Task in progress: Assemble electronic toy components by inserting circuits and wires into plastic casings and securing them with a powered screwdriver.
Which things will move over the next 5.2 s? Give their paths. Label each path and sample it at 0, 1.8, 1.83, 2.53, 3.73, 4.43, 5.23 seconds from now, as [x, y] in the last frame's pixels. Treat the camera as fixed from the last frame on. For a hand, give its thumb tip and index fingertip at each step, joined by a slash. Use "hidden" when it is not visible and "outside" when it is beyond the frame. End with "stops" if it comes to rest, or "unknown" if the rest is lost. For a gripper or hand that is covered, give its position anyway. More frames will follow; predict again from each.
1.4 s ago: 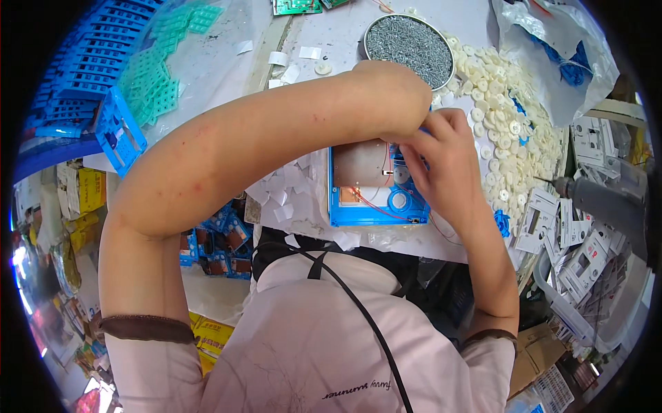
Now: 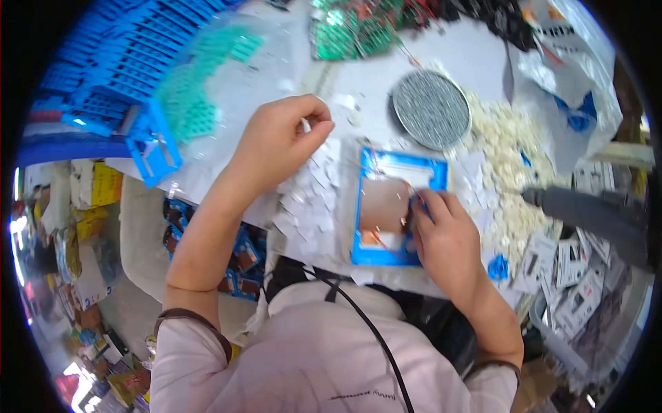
blue perforated front panel: [154, 144] [268, 222] [267, 226] hidden [183, 99] [189, 102] [189, 102]
black plastic mechanism: hidden hidden hidden hidden hidden [457, 154] [404, 202]
left hand: [325, 126]/[321, 122] [275, 232]/[270, 232] [276, 236]/[272, 235] [284, 224]/[279, 215] [192, 149]/[158, 139] [334, 159]/[325, 158] [391, 173]/[389, 164]
right hand: [421, 223]/[418, 203] [444, 224]/[435, 197] [445, 222]/[435, 196] [468, 228]/[465, 210] outside [447, 179]/[469, 140] [419, 209]/[421, 189]

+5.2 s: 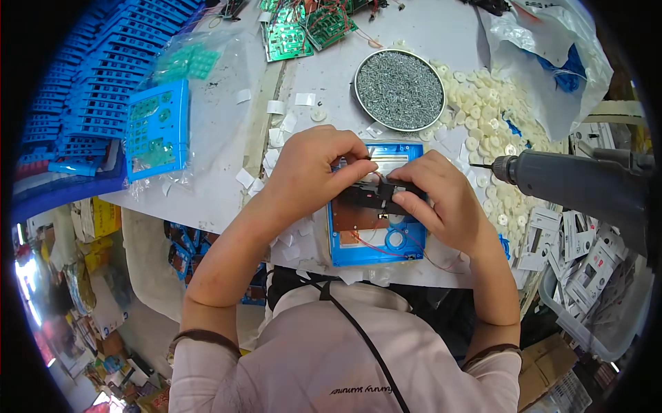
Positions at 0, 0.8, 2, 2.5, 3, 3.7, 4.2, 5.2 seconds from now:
black plastic mechanism: [381, 195] [389, 184] [391, 186] [394, 186] [387, 183] [368, 187] stops
left hand: [363, 166]/[360, 156] [361, 172]/[363, 165] [366, 172]/[365, 166] [364, 173]/[366, 164] [368, 165]/[370, 156] [345, 168]/[349, 160] [351, 172]/[351, 164] [338, 209]/[348, 187]
right hand: [398, 200]/[398, 178] [390, 178]/[394, 159] [403, 204]/[407, 169] [403, 205]/[406, 168] [399, 202]/[402, 165] [385, 209]/[385, 168] unknown

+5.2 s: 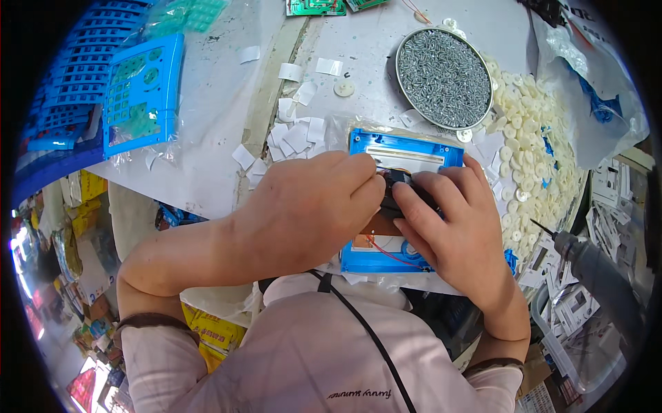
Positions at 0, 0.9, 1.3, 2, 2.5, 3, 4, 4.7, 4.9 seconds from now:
black plastic mechanism: [395, 194] [387, 202] [387, 199] [427, 216] [422, 201] [395, 196] [406, 202] [407, 181] [392, 151]
gray powered screwdriver: [603, 281] [603, 281] [603, 281] [611, 250] [551, 346] [544, 313] [483, 338] [630, 280] [630, 280]
left hand: [357, 211]/[374, 188] [384, 174]/[372, 167] [441, 79]/[437, 73] [415, 215]/[423, 202] [393, 219]/[406, 212] [361, 215]/[373, 180] [373, 222]/[376, 195] [370, 200]/[370, 163] [372, 160]/[369, 134]
right hand: [413, 218]/[404, 188] [410, 224]/[407, 181] [408, 227]/[420, 180] [621, 306]/[639, 227] outside/[561, 353] [504, 384]/[542, 305] [372, 370]/[433, 297] [554, 362]/[624, 331] [421, 179]/[415, 131]

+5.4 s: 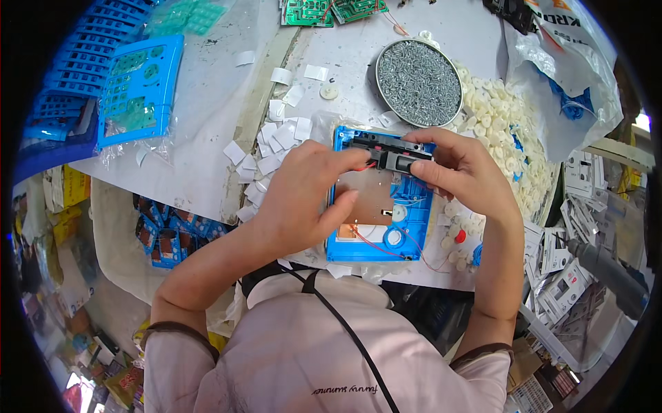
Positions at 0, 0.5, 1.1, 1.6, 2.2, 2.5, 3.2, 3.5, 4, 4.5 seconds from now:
black plastic mechanism: [390, 156] [383, 153] [386, 152] [381, 150] [381, 153] [381, 153] [381, 153] [381, 153] [408, 155] [407, 155]
gray powered screwdriver: [612, 276] [612, 276] [612, 276] [612, 276] [612, 276] [591, 212] [584, 221] [570, 269] [559, 175] [554, 149]
left hand: [347, 194]/[361, 155] [346, 193]/[370, 165] [349, 189]/[373, 162] [350, 194]/[371, 164] [396, 79]/[394, 69] [414, 85]/[408, 79] [409, 142]/[417, 134] [399, 193]/[419, 183] [393, 175]/[399, 154] [397, 174]/[402, 150]
right hand: [414, 170]/[410, 149] [410, 172]/[415, 142] [391, 205]/[394, 187] [407, 169]/[405, 144] [575, 324]/[609, 306] [612, 235]/[625, 155] [579, 241]/[594, 161] [570, 311]/[591, 228] [515, 152]/[509, 115] [510, 155]/[493, 98]

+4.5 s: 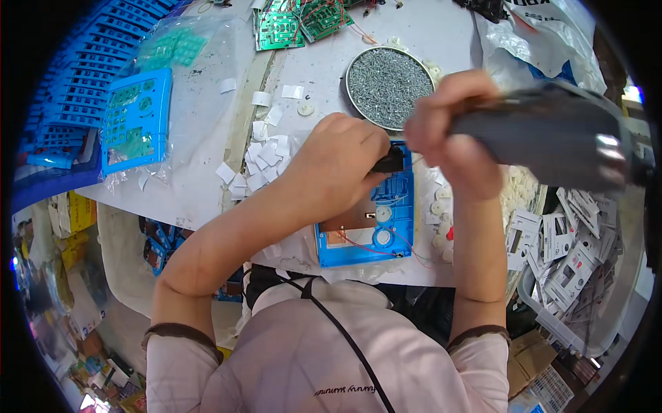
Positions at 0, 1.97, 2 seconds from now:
gray powered screwdriver: [533, 134] [529, 230] [529, 230]
left hand: [379, 178]/[380, 155] [199, 274]/[191, 254] [199, 273]/[191, 253]
right hand: [467, 144]/[448, 91] [511, 57]/[516, 51] [513, 62]/[519, 55]

